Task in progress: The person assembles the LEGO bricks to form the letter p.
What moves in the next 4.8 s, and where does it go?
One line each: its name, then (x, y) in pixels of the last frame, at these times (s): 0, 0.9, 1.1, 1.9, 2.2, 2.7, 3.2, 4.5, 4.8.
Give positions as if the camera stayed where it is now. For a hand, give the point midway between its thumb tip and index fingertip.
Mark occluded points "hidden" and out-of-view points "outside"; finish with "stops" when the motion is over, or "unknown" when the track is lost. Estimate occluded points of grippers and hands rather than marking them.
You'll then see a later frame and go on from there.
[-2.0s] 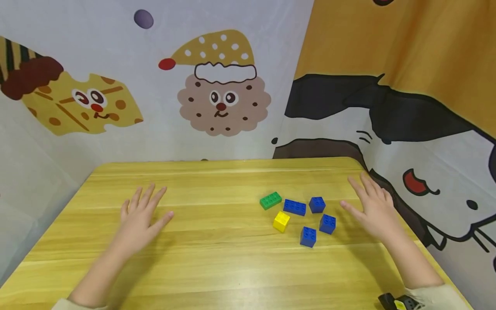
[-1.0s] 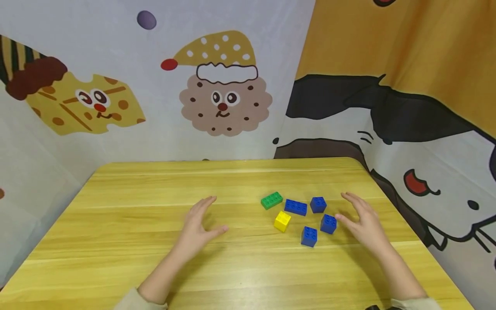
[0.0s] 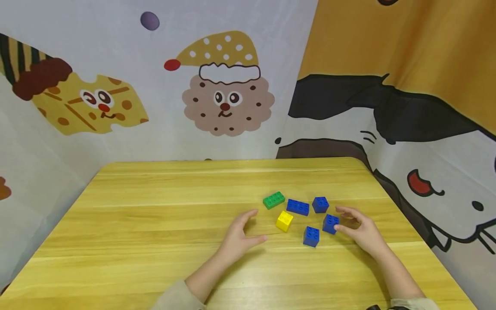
yellow square brick: (284, 221) (284, 221) (284, 221) (284, 223) (280, 222) (272, 223) (263, 228) (242, 236) (239, 237)
blue square brick: (331, 224) (331, 224) (331, 224) (331, 224) (332, 222) (332, 216) (320, 216) (270, 220) (258, 222)
left hand: (264, 224) (282, 220) (285, 219) (285, 221) (281, 222) (273, 225) (263, 230) (241, 239) (239, 240)
right hand: (338, 218) (336, 224) (336, 224) (336, 224) (337, 222) (337, 216) (325, 216) (272, 221) (260, 223)

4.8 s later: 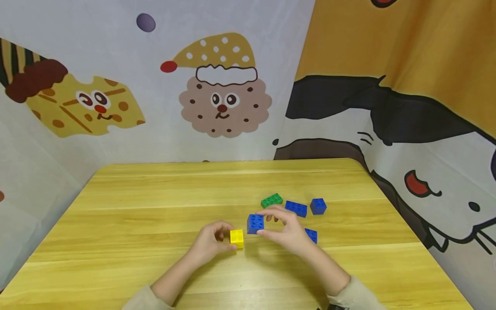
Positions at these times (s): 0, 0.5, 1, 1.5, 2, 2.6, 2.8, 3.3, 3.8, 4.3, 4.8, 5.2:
blue square brick: (255, 224) (242, 227) (239, 229) stops
right hand: (258, 224) (245, 227) (240, 228) (239, 229) (238, 229) (238, 231) (237, 232) (241, 230) (254, 215) (266, 201) stops

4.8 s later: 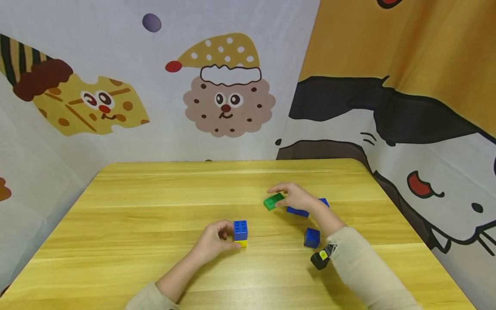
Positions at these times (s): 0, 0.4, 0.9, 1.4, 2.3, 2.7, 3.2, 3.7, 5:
green flat rectangular brick: (274, 201) (274, 201) (274, 201) (279, 194) (275, 201) (270, 207) (260, 215) (252, 221) (248, 225)
right hand: (272, 199) (273, 202) (273, 202) (277, 195) (272, 201) (266, 208) (254, 216) (246, 223) (241, 227)

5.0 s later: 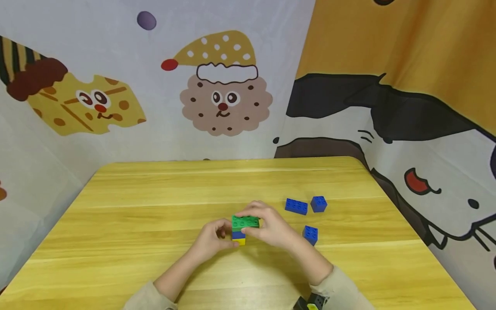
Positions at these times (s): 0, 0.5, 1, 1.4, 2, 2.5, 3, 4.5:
left hand: (239, 239) (240, 238) (240, 239) (240, 238) (239, 238) (239, 232) (237, 228) (237, 227)
right hand: (239, 225) (239, 226) (238, 225) (242, 222) (262, 220) (284, 222) (299, 227) (310, 236)

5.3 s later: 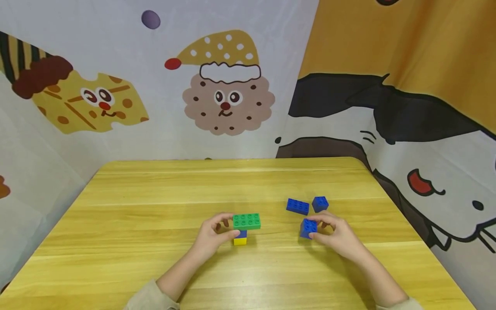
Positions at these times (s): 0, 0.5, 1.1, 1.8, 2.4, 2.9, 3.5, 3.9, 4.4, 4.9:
blue square brick: (308, 229) (299, 221) (280, 214) (257, 212) (245, 212) (241, 213) stops
right hand: (309, 228) (301, 220) (281, 213) (257, 211) (243, 211) (239, 211) (238, 214) (237, 214) (238, 214) (246, 212)

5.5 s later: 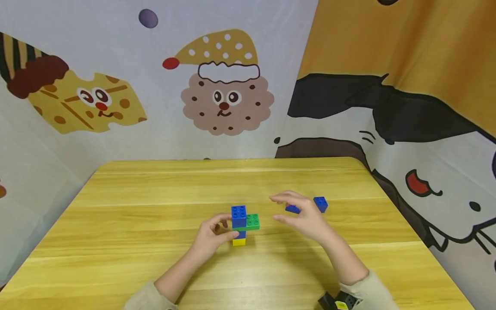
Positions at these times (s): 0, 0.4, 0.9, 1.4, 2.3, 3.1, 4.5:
blue square brick: (321, 203) (321, 203) (321, 203) (321, 203) (319, 205) (320, 205) (310, 195)
right hand: (273, 209) (292, 207) (309, 201) (319, 198) (323, 200) (322, 202) (313, 193)

